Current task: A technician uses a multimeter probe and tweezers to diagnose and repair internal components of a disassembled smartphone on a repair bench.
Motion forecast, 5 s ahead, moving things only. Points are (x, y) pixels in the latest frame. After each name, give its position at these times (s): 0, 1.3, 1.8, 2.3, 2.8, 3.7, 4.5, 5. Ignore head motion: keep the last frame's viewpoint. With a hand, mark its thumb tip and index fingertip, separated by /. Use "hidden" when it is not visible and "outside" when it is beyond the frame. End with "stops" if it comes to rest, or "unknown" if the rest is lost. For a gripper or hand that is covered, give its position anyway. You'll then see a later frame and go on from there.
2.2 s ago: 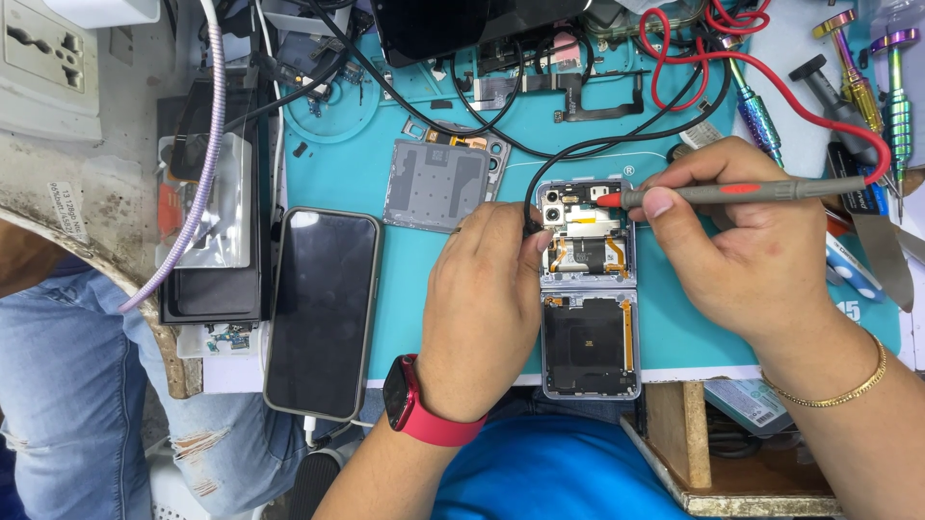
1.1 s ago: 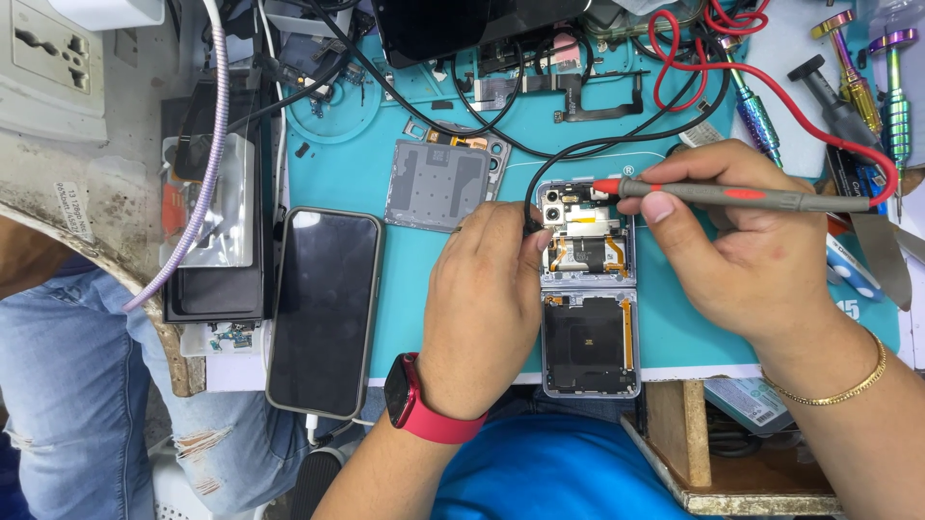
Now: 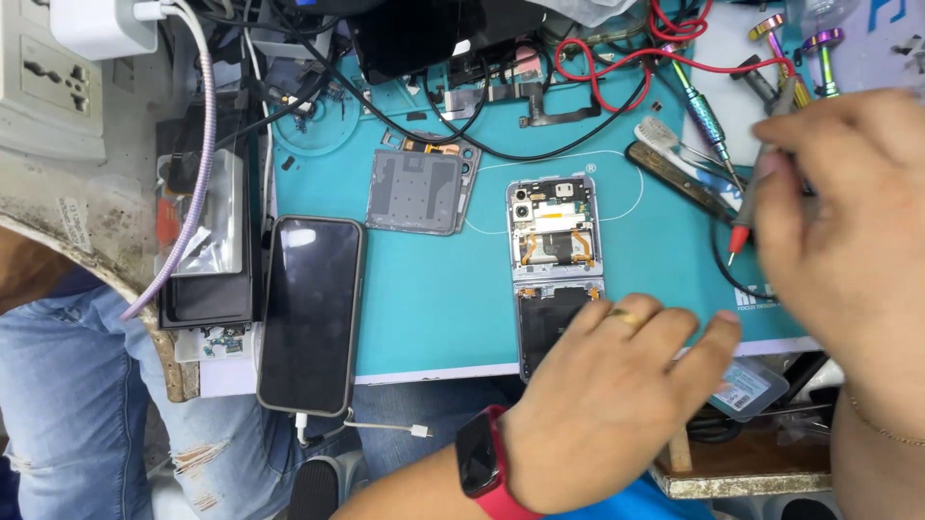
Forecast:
opened flip phone with exposed circuit board: (558, 277) (532, 282) (532, 281) (539, 273) (539, 295) (537, 288) (536, 287) (527, 286)
gray multimeter probe with red lead: (766, 159) (802, 79) (804, 91) (806, 117) stops
black test lead with alligator clip: (727, 274) (774, 251) (812, 290) (824, 299) stops
curved metal tweezers: hidden hidden hidden hidden (651, 184) (627, 215) (620, 215) (633, 296)
left hand: (698, 364)/(728, 318) (541, 339)/(494, 256) (532, 328)/(522, 255) (549, 330)/(524, 244) (530, 342)/(529, 275) (541, 341)/(512, 263) (541, 338)/(511, 267) (564, 306)/(567, 301)
right hand: (779, 153)/(759, 133) (809, 150)/(813, 104) (836, 196)/(822, 129) (720, 223)/(719, 191) (665, 208)/(661, 174) (674, 225)/(646, 217) (665, 222)/(635, 214) (636, 301)/(619, 294)

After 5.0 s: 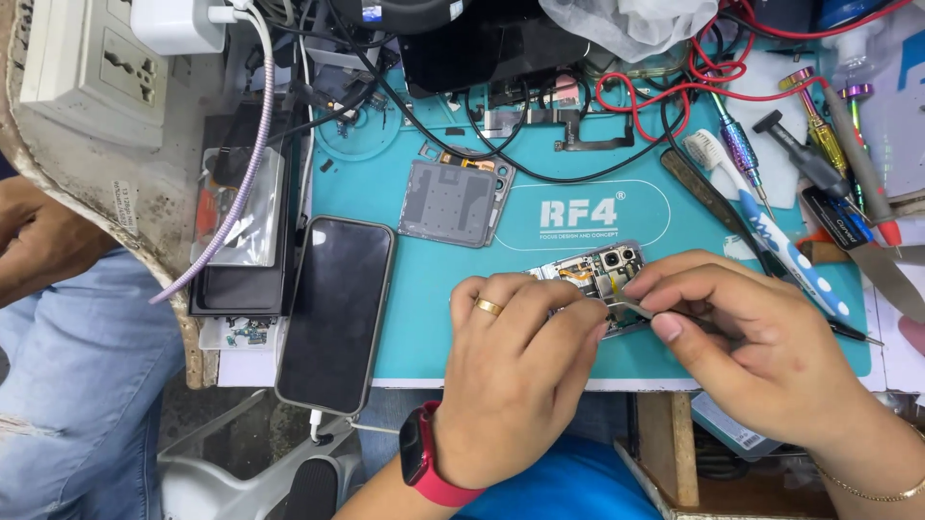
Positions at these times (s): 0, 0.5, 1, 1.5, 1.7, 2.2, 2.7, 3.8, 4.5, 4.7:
curved metal tweezers: (658, 318) (673, 346) (664, 354) (661, 346) (669, 349) (679, 350) (653, 369) (629, 403) (668, 356) (660, 358)
left hand: (595, 320)/(598, 316) (599, 350)/(604, 336) (588, 357)/(595, 364) (567, 357)/(572, 361) (574, 365)/(574, 376) (587, 394)/(589, 378) (591, 381)/(596, 385) (527, 404)/(541, 416) (573, 344)/(570, 323) (579, 354)/(575, 327)
right hand: (660, 323)/(643, 315) (659, 364)/(652, 348) (658, 370)/(652, 360) (660, 364)/(656, 351) (655, 367)/(649, 352) (664, 378)/(661, 366) (651, 388)/(654, 363) (676, 432)/(634, 412) (633, 360)/(636, 335) (638, 371)/(637, 352)

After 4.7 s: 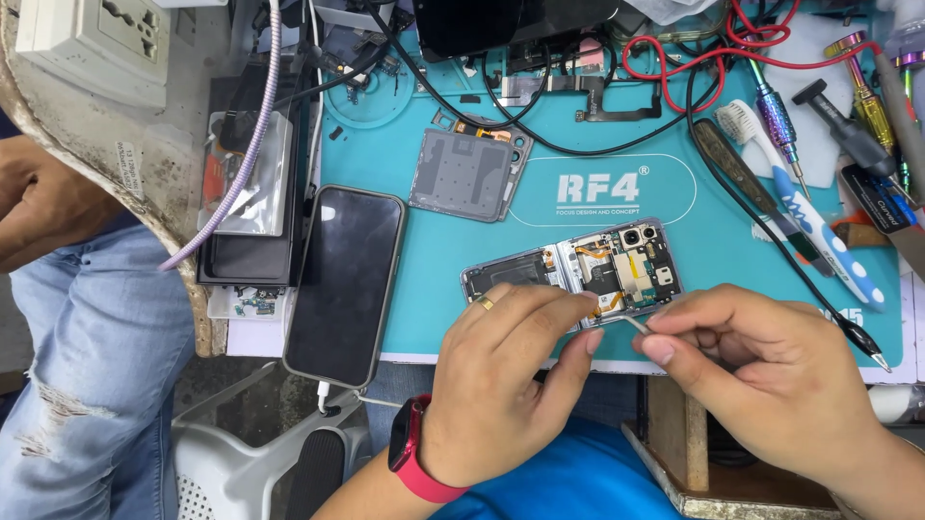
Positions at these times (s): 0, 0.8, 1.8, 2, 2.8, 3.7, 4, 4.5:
curved metal tweezers: (679, 341) (683, 357) (682, 347) (693, 319) (745, 309) (694, 319) stops
left hand: (597, 333)/(594, 304) (587, 327)/(582, 336) (584, 330)/(586, 324) (579, 356)/(581, 365) (560, 345)/(543, 262) (560, 330)/(540, 261) stops
right hand: (655, 353)/(655, 334) (644, 361)/(638, 351) (648, 351)/(646, 341) (665, 323)/(662, 300) (700, 362)/(666, 275) (638, 308)/(631, 313) (637, 307)/(627, 309) (639, 303)/(628, 304)

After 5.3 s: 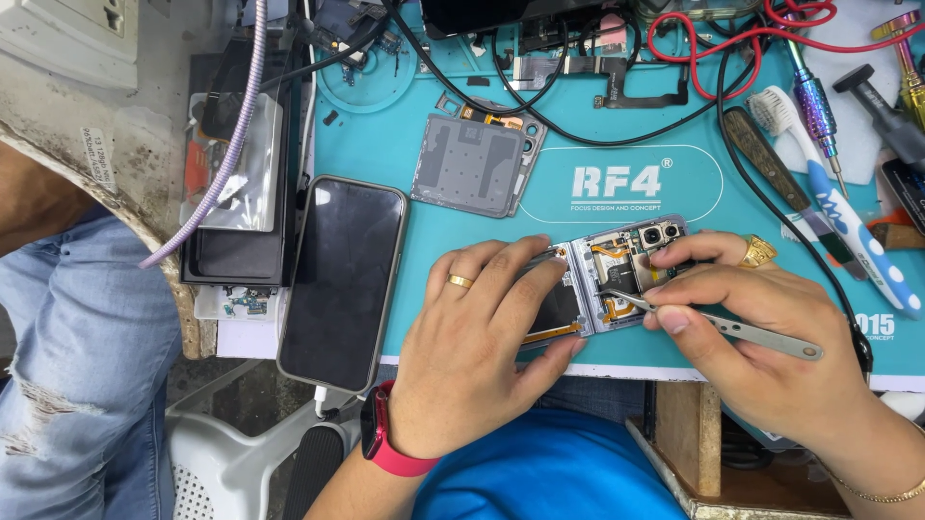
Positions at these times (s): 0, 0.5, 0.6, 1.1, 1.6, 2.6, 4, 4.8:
curved metal tweezers: (723, 326) (724, 328) (727, 328) (734, 325) (782, 298) (707, 309) stops
left hand: (581, 337)/(559, 266) (582, 338)/(560, 268) (582, 338)/(560, 268) (590, 350)/(560, 267) (556, 325)/(570, 277) (578, 320)/(555, 254) stops
right hand: (663, 313)/(649, 309) (663, 314)/(649, 310) (664, 314)/(650, 313) (672, 310)/(659, 312) (731, 287)/(706, 264) (643, 286)/(630, 292) stops

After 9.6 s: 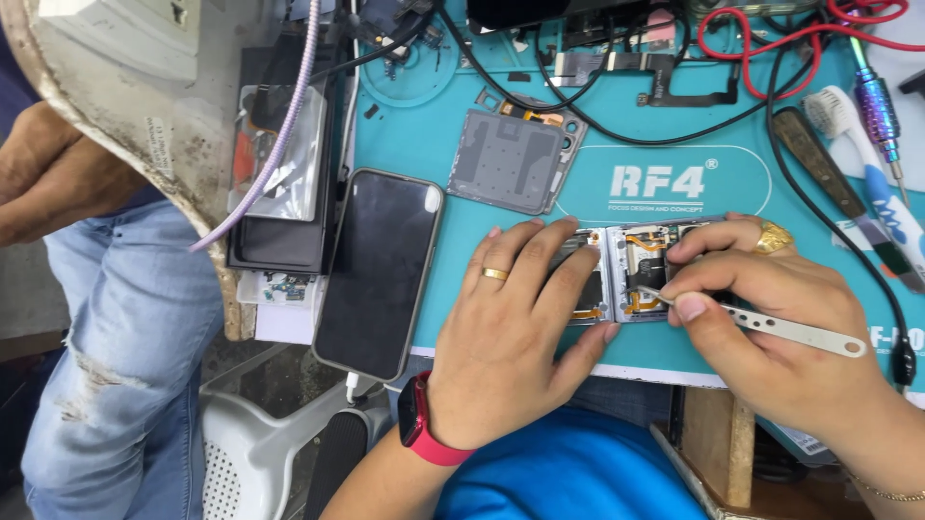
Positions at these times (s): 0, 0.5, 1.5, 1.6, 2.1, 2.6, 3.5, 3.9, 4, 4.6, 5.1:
right hand: (680, 294)/(671, 306) (681, 292)/(667, 299) (678, 298)/(667, 304) (677, 297)/(666, 305) (678, 298)/(667, 306) (678, 297)/(668, 308) (678, 297)/(669, 311) (680, 296)/(666, 303) (693, 296)/(675, 289) (686, 329)/(678, 312) (685, 326)/(676, 308)

